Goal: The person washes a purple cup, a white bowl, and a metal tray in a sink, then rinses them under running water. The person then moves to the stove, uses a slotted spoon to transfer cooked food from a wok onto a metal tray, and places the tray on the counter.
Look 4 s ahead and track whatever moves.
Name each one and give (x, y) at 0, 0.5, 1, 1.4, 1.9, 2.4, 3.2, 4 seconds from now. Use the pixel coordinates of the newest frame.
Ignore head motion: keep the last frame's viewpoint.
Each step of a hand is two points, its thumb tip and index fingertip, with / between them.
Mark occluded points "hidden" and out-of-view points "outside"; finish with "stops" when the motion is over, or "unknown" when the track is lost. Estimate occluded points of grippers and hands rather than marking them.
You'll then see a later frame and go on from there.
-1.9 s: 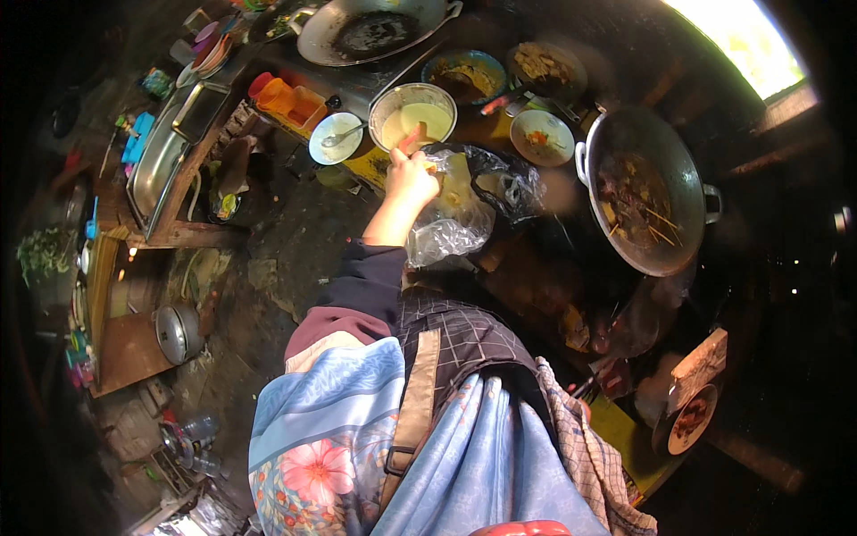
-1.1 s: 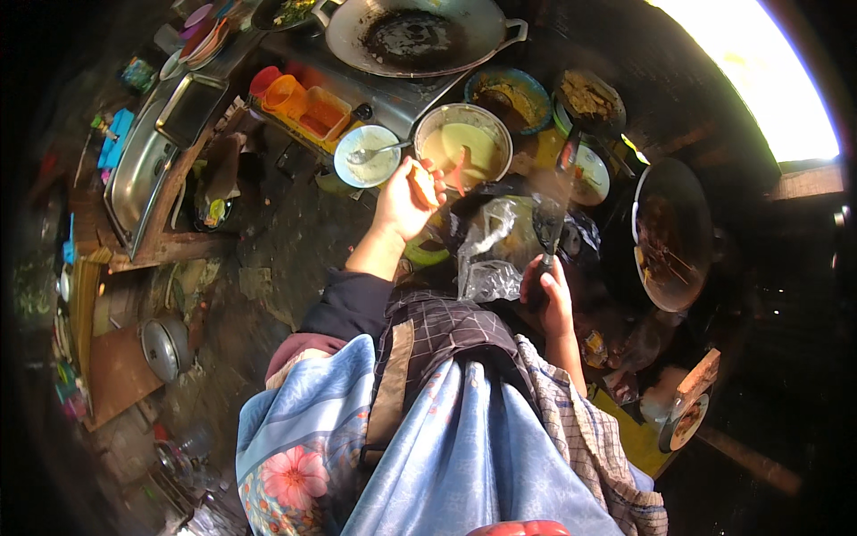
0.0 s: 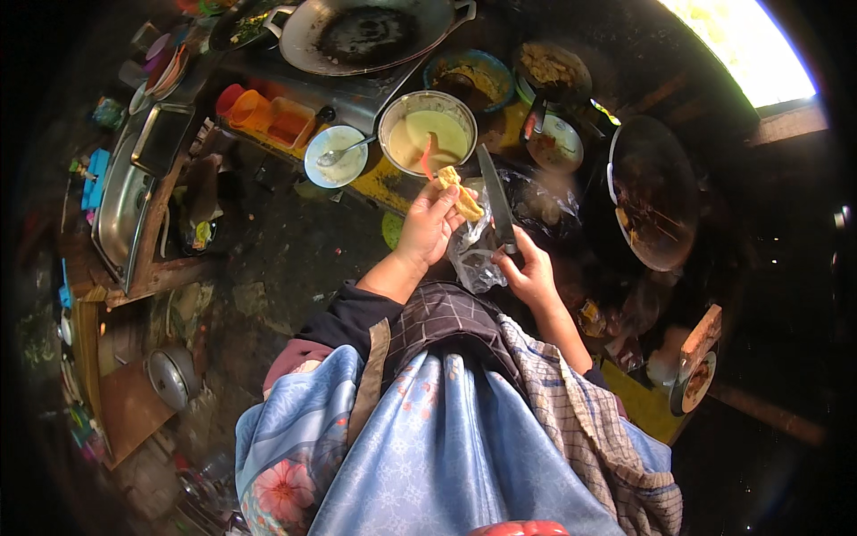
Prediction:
kitchen knife with black handle: (498, 208) (483, 232) (471, 219) (442, 193) (423, 170) (444, 164) (523, 205) (512, 208)
yellow tofu piece: (459, 196) (453, 201) (455, 207) (447, 203) (435, 193) (425, 174) (422, 137) (422, 137)
left hand: (452, 190)/(459, 181) (450, 205)/(455, 195) (457, 215)/(459, 198) (440, 206)/(447, 193) (425, 191)/(432, 179) (406, 174)/(417, 159) (488, 213)/(479, 205) (478, 204)/(475, 189)
right hand: (500, 254)/(499, 229) (498, 273)/(493, 233) (480, 259)/(482, 220) (454, 240)/(460, 202) (429, 212)/(440, 181) (438, 194)/(442, 178) (517, 231)/(520, 228) (517, 244)/(511, 228)

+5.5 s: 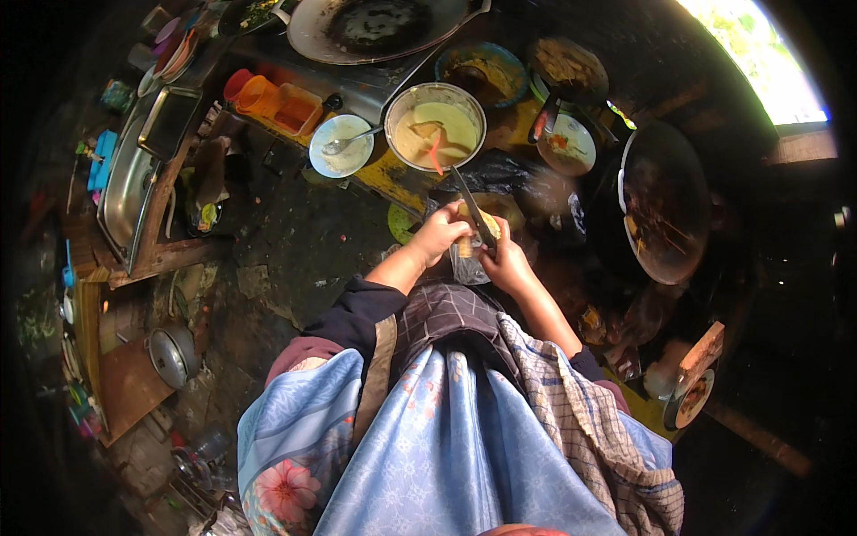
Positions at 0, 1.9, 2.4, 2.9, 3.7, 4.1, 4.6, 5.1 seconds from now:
kitchen knife with black handle: (475, 212) (509, 211) (497, 218) (483, 210) (519, 186) (543, 183) (636, 199) (660, 234)
clear plastic bag: (471, 255) (471, 255) (471, 255) (471, 255) (471, 255) (481, 233) (495, 264) (477, 313)
yellow tofu piece: (479, 221) (414, 126) (414, 126) (414, 126) hidden hidden hidden hidden
yellow tofu piece: hidden (456, 204) (467, 191) (483, 204) (434, 119) (418, 118) stops
left hand: (470, 227)/(480, 211) (457, 210)/(455, 201) (469, 202)/(473, 183) (476, 206)/(479, 190) (424, 126)/(416, 111) (430, 226)/(421, 227) (443, 259)/(437, 260) (438, 315)/(432, 307)
right hand: (482, 248)/(489, 216) (507, 242)/(508, 232) (500, 258)/(499, 250) (494, 241)/(500, 216) (512, 222)/(526, 201) (530, 223)/(534, 221) (589, 220)/(589, 214) (606, 279)/(605, 266)

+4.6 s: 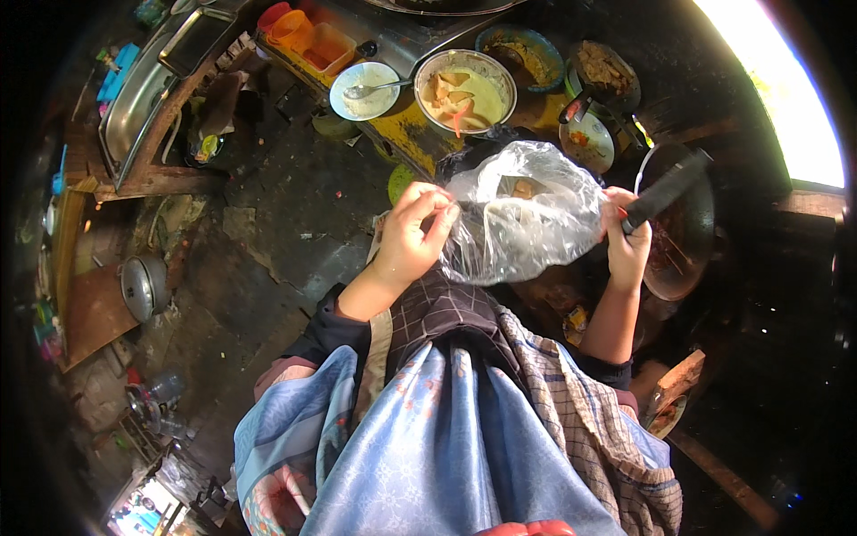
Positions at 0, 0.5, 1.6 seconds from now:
kitchen knife with black handle: (659, 196) (682, 227) (333, 155)
clear plastic bag: (520, 214) (509, 249) (169, 138)
left hand: (456, 209)/(449, 210) (445, 260)/(440, 249) (191, 121)/(187, 122)
right hand: (609, 206)/(611, 200) (623, 261)/(622, 250) (327, 194)/(334, 179)

